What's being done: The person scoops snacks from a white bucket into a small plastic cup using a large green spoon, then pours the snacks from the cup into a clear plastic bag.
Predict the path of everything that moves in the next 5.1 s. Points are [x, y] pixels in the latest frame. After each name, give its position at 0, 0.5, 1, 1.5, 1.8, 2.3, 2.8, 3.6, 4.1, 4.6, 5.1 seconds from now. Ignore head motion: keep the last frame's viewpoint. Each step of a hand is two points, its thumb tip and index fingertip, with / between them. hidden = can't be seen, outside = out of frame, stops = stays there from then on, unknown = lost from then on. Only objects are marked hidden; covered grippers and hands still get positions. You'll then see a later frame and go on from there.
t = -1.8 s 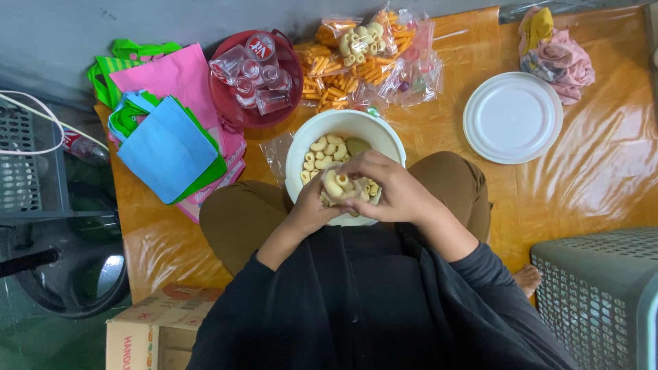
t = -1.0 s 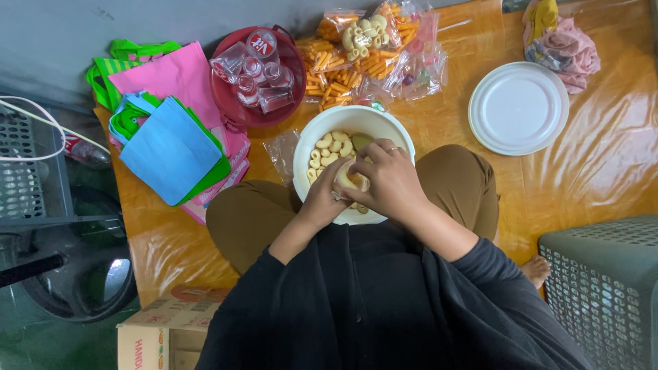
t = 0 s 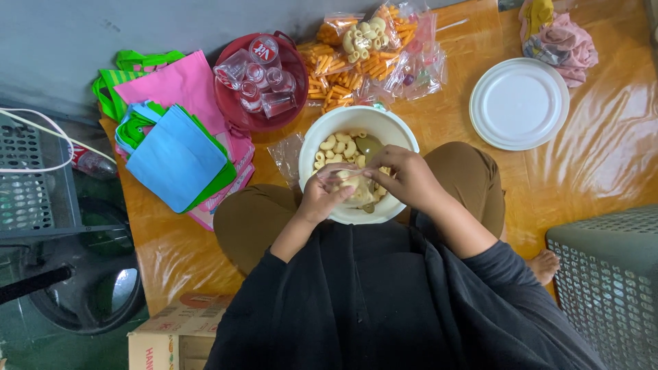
clear bag packed with macaroni snacks: [353, 187] [354, 184] [351, 185] [354, 182] [354, 181] [358, 184] [355, 184] [369, 90] [346, 12] stops
spare clear plastic bags: [286, 157] [286, 157] [286, 157] [286, 157] [286, 157] [286, 157] [286, 157] [286, 157] [286, 157] [285, 147] [272, 161]
left hand: [358, 188]/[353, 169] [351, 176]/[348, 169] [349, 172]/[349, 171] [348, 170]/[348, 165] [349, 172]/[347, 163] [351, 172]/[351, 169] [341, 170]/[345, 170] [296, 164]/[297, 153] [306, 177]/[299, 153] [293, 169]/[293, 168] [271, 175]/[268, 179]
right hand: [366, 173]/[367, 172] [369, 172]/[372, 168] [360, 176]/[361, 171] [362, 170]/[364, 169] [359, 168]/[362, 168] [356, 169]/[361, 171] [353, 171]/[360, 168] [412, 72]/[404, 100] [378, 186]/[378, 183] [375, 176]/[378, 173] [356, 171]/[355, 161]

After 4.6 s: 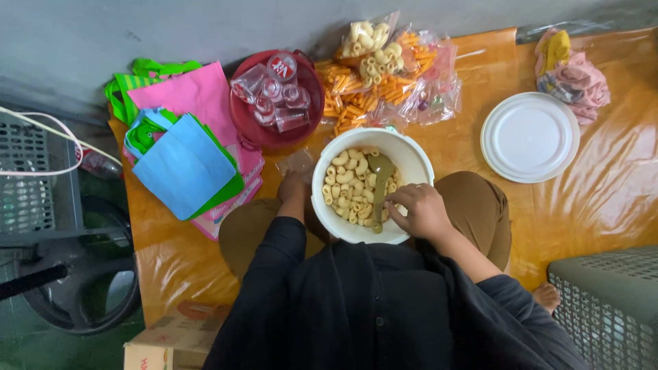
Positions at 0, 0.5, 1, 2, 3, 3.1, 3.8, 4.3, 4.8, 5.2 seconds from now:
small clear plastic bag: hidden [289, 182] [296, 207] [367, 252] [358, 215] [356, 218] [353, 205] [359, 252] [378, 259] [373, 239]
spare clear plastic bags: [295, 164] [285, 183] [288, 216] [294, 163] stops
left hand: [300, 183]/[299, 182] [280, 194]/[277, 197] [275, 215]/[280, 216] [358, 257]/[335, 194] [337, 211]/[331, 224] [334, 214]/[330, 224] [335, 215]/[327, 221] [358, 216]/[365, 203] [374, 225]/[373, 226] [346, 226]/[381, 193]
right hand: [385, 204]/[388, 201] [367, 200]/[368, 189] [311, 210]/[310, 201] [365, 221]/[358, 230] [377, 201]/[379, 212] [372, 215]/[372, 205] [378, 206]/[382, 184] [381, 230]/[380, 215] [389, 224]/[384, 222] [396, 235]/[389, 230]

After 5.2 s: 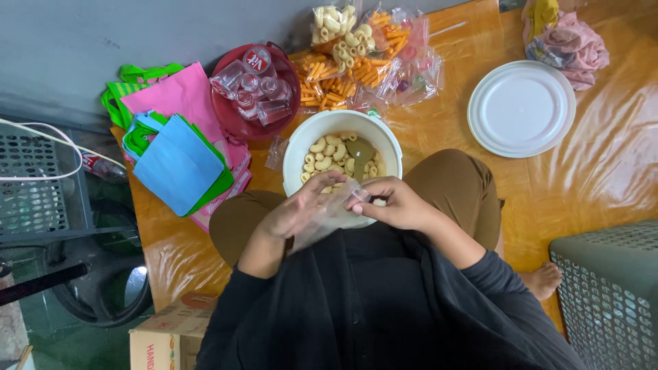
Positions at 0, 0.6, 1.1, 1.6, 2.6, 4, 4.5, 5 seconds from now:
small clear plastic bag: [329, 216] [338, 218] [285, 166] [297, 175] [294, 172] [295, 171] [297, 169] [301, 171]
large green spoon: [360, 164] [360, 164] [360, 164] [356, 165] [355, 159] [342, 177] [375, 169] [341, 154]
left hand: [295, 202]/[341, 171] [342, 258]/[355, 190] [301, 174]/[284, 140] [315, 181]/[281, 151] [313, 181]/[282, 149] [307, 176]/[285, 147] [313, 177]/[286, 146] [322, 181]/[289, 149]
right hand: [352, 211]/[346, 206] [342, 242]/[338, 249] [368, 201]/[352, 191] [355, 210]/[351, 205] [371, 144]/[372, 140] [351, 178]/[354, 173] [403, 150]/[408, 149] [381, 184]/[390, 180]

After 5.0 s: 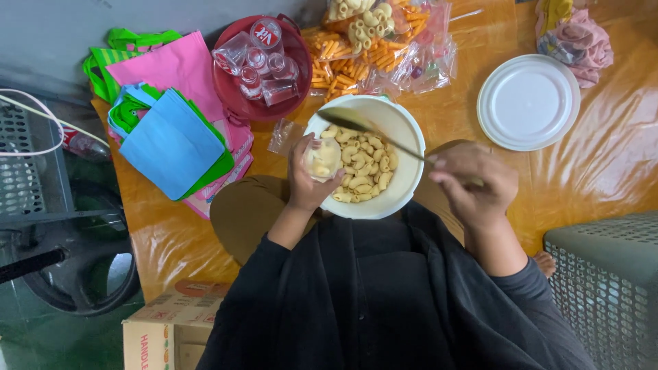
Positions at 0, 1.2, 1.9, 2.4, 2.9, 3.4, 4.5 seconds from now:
large green spoon: [393, 143] [422, 140] [381, 169] [392, 179] [434, 134] [391, 165] [418, 147]
right hand: [425, 176]/[433, 172] [476, 129]/[473, 132] [393, 171]/[392, 166] [417, 159]/[417, 160] [491, 152]/[487, 155] [409, 162]/[409, 159] [466, 171]/[456, 167]

